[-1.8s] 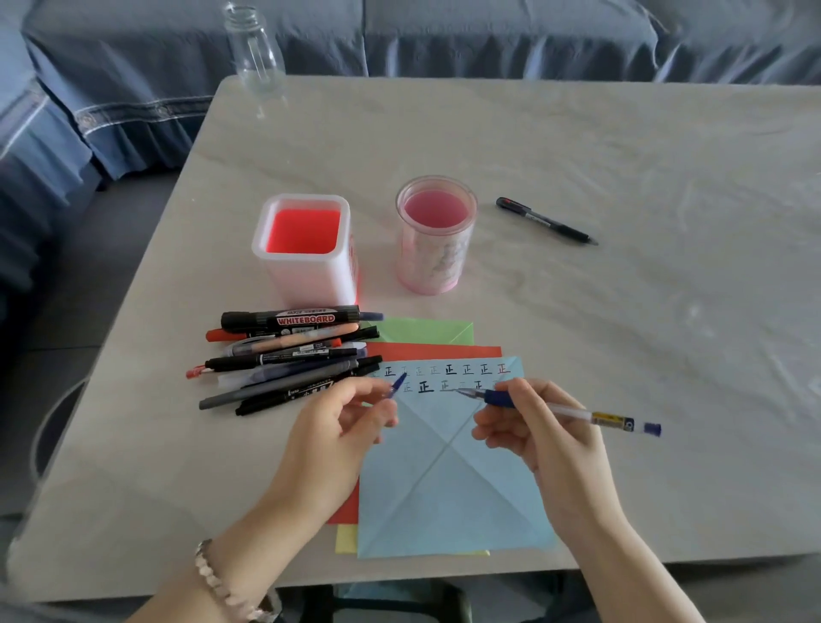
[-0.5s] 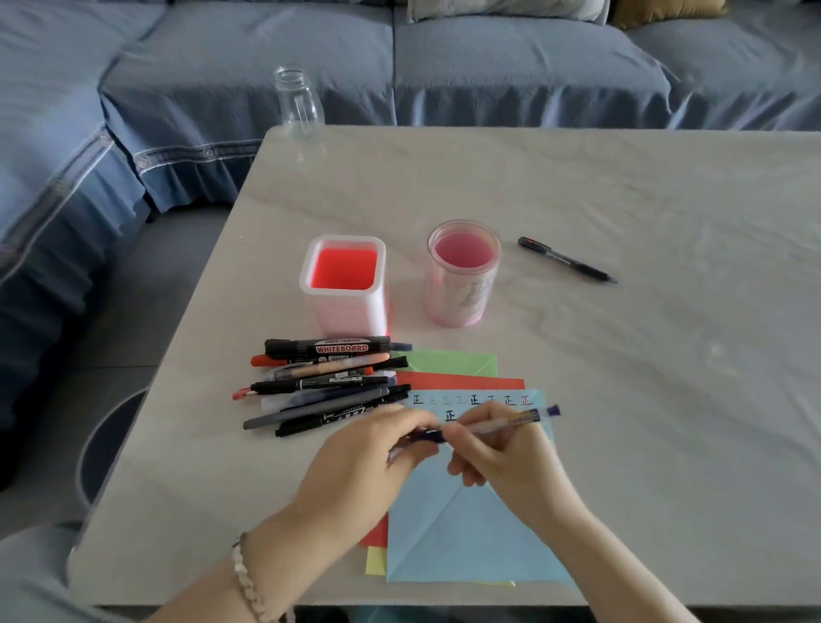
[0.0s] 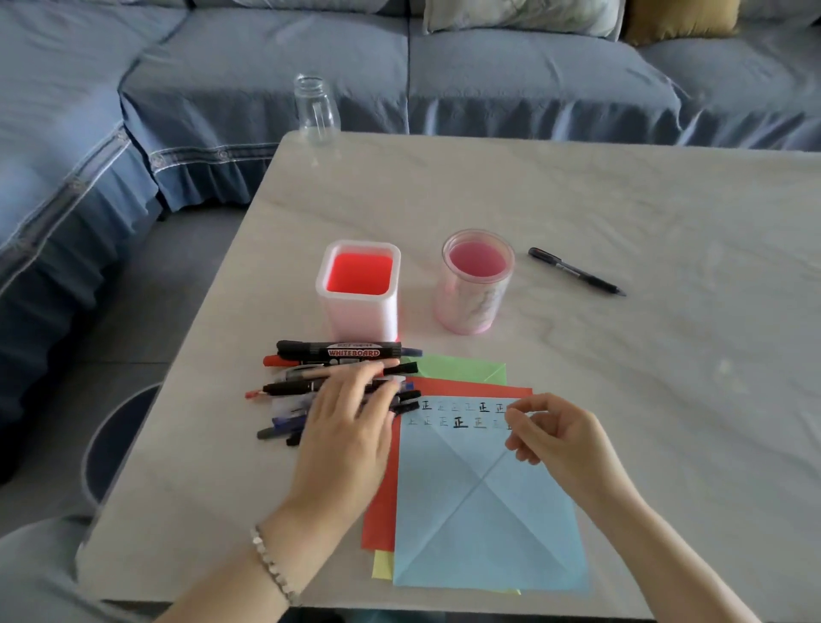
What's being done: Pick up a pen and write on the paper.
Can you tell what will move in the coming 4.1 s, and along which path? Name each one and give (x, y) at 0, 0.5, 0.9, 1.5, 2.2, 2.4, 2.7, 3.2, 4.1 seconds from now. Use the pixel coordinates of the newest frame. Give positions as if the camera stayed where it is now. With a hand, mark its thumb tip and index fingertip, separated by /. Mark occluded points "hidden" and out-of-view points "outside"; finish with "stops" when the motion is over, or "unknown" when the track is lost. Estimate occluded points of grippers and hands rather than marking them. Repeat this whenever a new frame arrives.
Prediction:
blue gel pen: (314, 414) (346, 408) stops
black retractable pen: (576, 272) (576, 272) (581, 284) (658, 379) (642, 417) (652, 430) (636, 428) (668, 429) (636, 418)
left hand: (390, 409)/(392, 384) (487, 459)/(476, 416) (489, 457)/(479, 411) (489, 455)/(480, 410) (488, 453)/(479, 412) (488, 454)/(479, 412) (487, 453)/(478, 412) (488, 454)/(509, 420) (535, 481)/(540, 445)
right hand: (507, 413)/(507, 416) (608, 310)/(592, 293) (610, 304)/(599, 278) (623, 390)/(610, 360) (638, 371)/(571, 369) (637, 374)/(575, 380) (609, 394)/(593, 370) (626, 397)/(606, 407) (571, 394)/(576, 428)

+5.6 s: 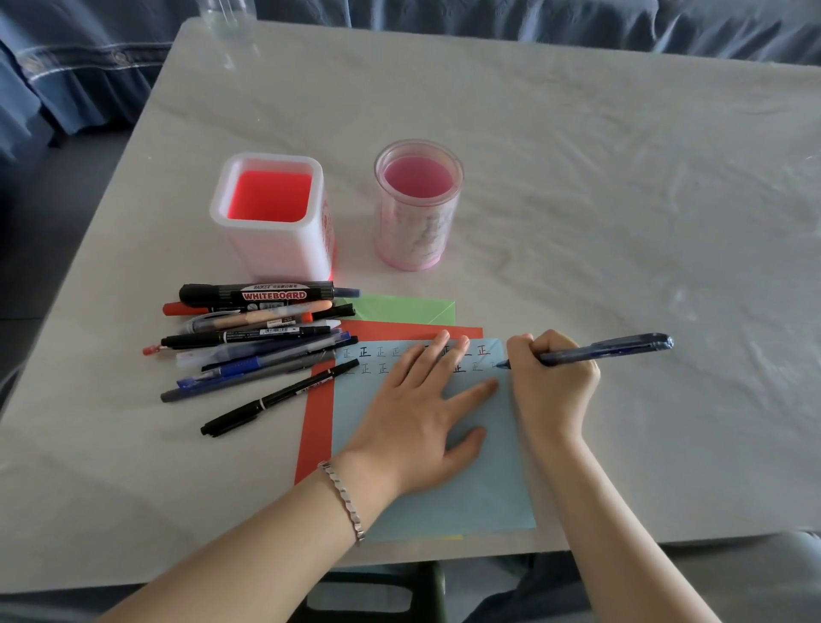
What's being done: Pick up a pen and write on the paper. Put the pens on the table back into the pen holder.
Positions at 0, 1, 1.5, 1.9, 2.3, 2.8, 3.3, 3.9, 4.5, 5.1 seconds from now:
black retractable pen: (585, 352) (611, 360) (609, 353) (505, 369) (495, 383) (483, 392) (418, 354) (415, 144) (416, 212) (416, 212)
black twin-tip marker: (280, 397) (280, 397) (280, 397) (280, 397) (280, 397) (280, 397) (281, 369) (252, 196) (237, 203) (237, 203)
left hand: (480, 420)/(488, 383) (476, 423)/(485, 385) (423, 396)/(430, 370) (401, 408)/(409, 368) (404, 409)/(411, 371) (361, 391)/(374, 365) (254, 397)/(248, 387) (249, 189)/(252, 164) (308, 226)/(238, 146) (232, 396)/(208, 346)
right hand: (522, 336)/(528, 368) (540, 324)/(541, 362) (572, 323)/(581, 294) (507, 304)/(462, 309) (496, 303)/(452, 335) (462, 364)/(440, 355) (412, 315)/(399, 309) (424, 141)/(423, 126) (375, 227)/(452, 129) (277, 387)/(268, 352)

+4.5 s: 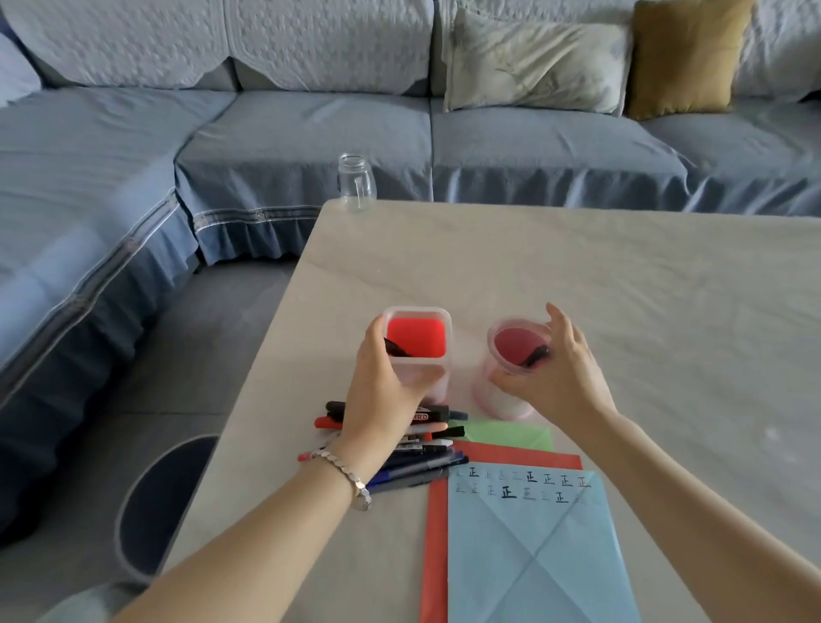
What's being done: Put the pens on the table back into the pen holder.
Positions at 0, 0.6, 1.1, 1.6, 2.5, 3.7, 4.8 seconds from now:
blue gel pen: (404, 470) (404, 470) (376, 473) (495, 506) (607, 333) (536, 367) (536, 367)
clear pen with white cap: hidden hidden (373, 469) (486, 480) (581, 317) (506, 324) (506, 324)
slim black marker: hidden hidden (368, 458) (479, 493) (404, 301) hidden hidden
white pen with pink clicker: hidden hidden hidden hidden (385, 458) (385, 458) (364, 465)
left hand: (446, 366)/(409, 313) (362, 504)/(349, 456) (372, 472)/(371, 455) (452, 433)/(488, 424) (406, 299)/(412, 280) (369, 493)/(364, 455) (366, 464)/(361, 448)
right hand: (490, 365)/(548, 294) (407, 499)/(399, 465) (400, 471)/(410, 475) (453, 486)/(469, 492) (562, 312)/(556, 308) (388, 486)/(383, 442) (404, 481)/(405, 458)

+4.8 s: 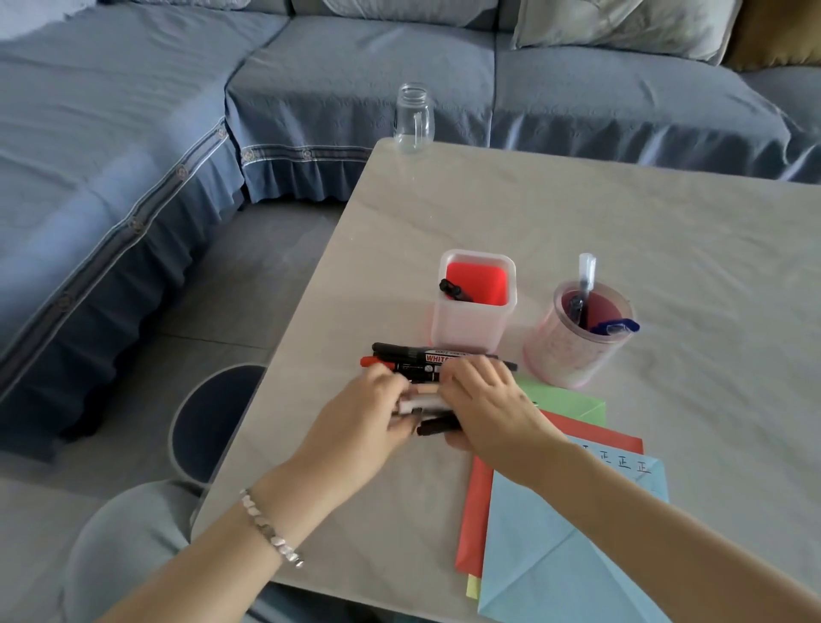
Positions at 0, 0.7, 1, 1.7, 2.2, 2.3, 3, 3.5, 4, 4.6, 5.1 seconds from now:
grey pen: hidden (496, 393) (477, 375) (462, 366) (483, 357) (479, 350) (470, 293) (555, 228) (484, 272) hidden hidden
white pen with pink clicker: (421, 405) (525, 410) (503, 401) (704, 274) (668, 294) (662, 297) (636, 313) stops
black marker pen: (443, 423) (540, 467) (583, 441) (807, 310) (677, 297) (688, 304) (511, 296) (579, 230) (493, 277) hidden hidden
red gel pen: (378, 408) (378, 408) (378, 408) (378, 408) (378, 408) (378, 408) (378, 408) (378, 408) (378, 408) (407, 414) (450, 337)
thin black pen: (450, 393) (450, 393) (450, 393) (450, 393) (450, 393) (450, 393) (450, 393) (450, 393) (450, 393) (418, 407) (470, 372)
left hand: (415, 406)/(411, 390) (524, 374)/(533, 381) (504, 356)/(515, 348) (481, 360)/(488, 372) (496, 357)/(515, 324) (480, 365)/(496, 352) (485, 299)/(477, 267) (469, 287)/(450, 228) (464, 301)/(452, 248) (402, 409)/(392, 399) (445, 351)/(430, 302)
right hand: (453, 427)/(453, 405) (503, 394)/(471, 424) (553, 377)/(516, 398) (725, 265)/(715, 261) (643, 290)/(632, 287) (646, 283)/(639, 265) (480, 303)/(475, 286) (555, 218)/(577, 179) (479, 273)/(487, 223) (427, 416)/(425, 392) (442, 374)/(455, 405)

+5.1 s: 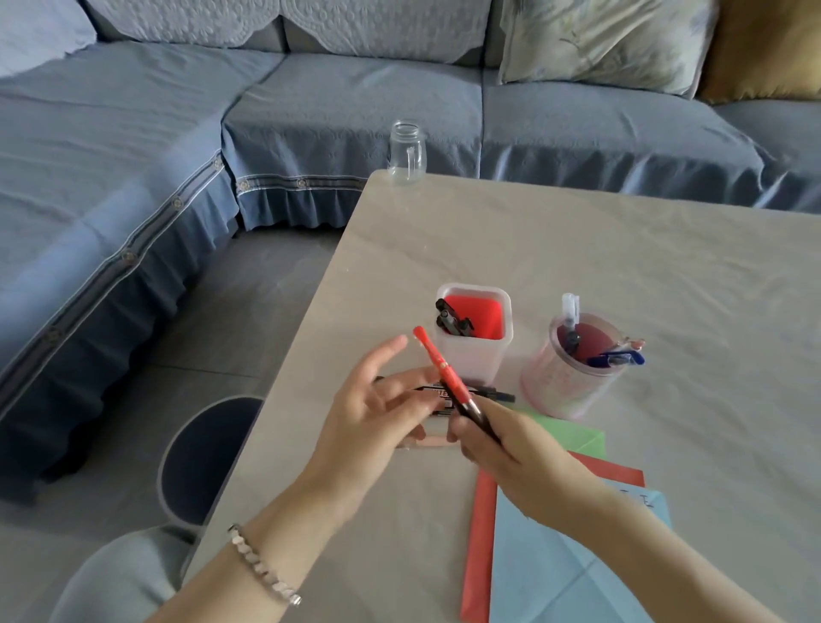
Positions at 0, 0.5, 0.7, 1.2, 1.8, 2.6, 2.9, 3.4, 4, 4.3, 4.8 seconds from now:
red gel pen: (452, 379) (631, 327) (700, 263) (642, 304) (592, 345) stops
thin black pen: (472, 414) (499, 307) (501, 275) (459, 299) (454, 303) (454, 303) (454, 303) (454, 303) hidden hidden hidden
red-capped marker bunched with a black marker: (401, 403) (401, 403) (401, 403) (401, 403) (401, 403) (405, 420) (415, 387) (492, 419) (512, 266) (486, 310) (459, 311)
thick black whiteboard marker: (443, 392) (443, 392) (443, 392) (443, 392) (443, 392) (422, 409) (435, 386) (521, 433) (634, 380) (610, 348) (524, 290)
left hand: (446, 391)/(430, 341) (500, 293)/(505, 279) (501, 263)/(511, 239) (475, 319)/(466, 316) (412, 452)/(397, 406) (403, 432)/(387, 407) (399, 387)/(383, 366) (469, 374)/(453, 341) (471, 227)/(478, 195) (477, 285)/(485, 277) (471, 334)/(440, 270)
right hand: (444, 415)/(457, 445) (609, 354)/(598, 337) (685, 275)/(652, 268) (618, 322)/(619, 262) (449, 425)/(432, 389) (416, 422)/(431, 402) (443, 415)/(452, 418) (489, 444)/(481, 458) (597, 364)/(592, 405) (553, 355)/(566, 338) (514, 285)/(543, 217)

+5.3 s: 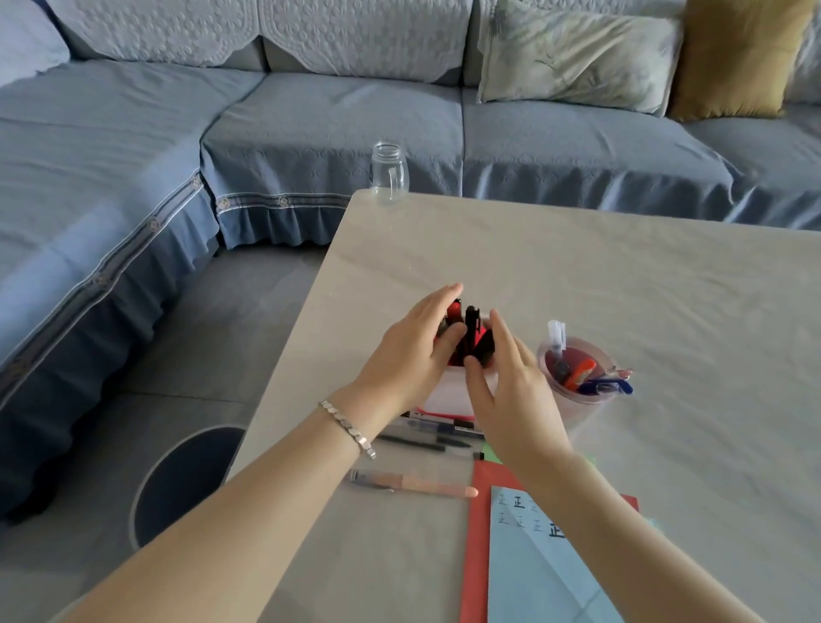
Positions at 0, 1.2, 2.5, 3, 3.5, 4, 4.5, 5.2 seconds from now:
peach pen bunched with a dark pen: (413, 484) (399, 440) (681, 326) (630, 354) (587, 377) (587, 377) (587, 377) hidden
pair of black-capped and clear-capped pens: (443, 426) (443, 426) (443, 426) (443, 426) (443, 426) (432, 451) (530, 426) (752, 445)
left hand: (458, 319)/(459, 275) (376, 440)/(342, 403) (594, 401)/(548, 313) (583, 396)/(580, 363) (415, 422)/(414, 402) (404, 431)/(403, 424) (468, 392)/(470, 381) (660, 385)/(671, 363)
right hand: (467, 356)/(483, 305) (421, 460)/(400, 438) (612, 326)/(609, 335) (588, 349)/(567, 324) (489, 451)/(466, 438) (441, 448)/(440, 456) (509, 428)/(526, 457) (654, 404)/(683, 447)

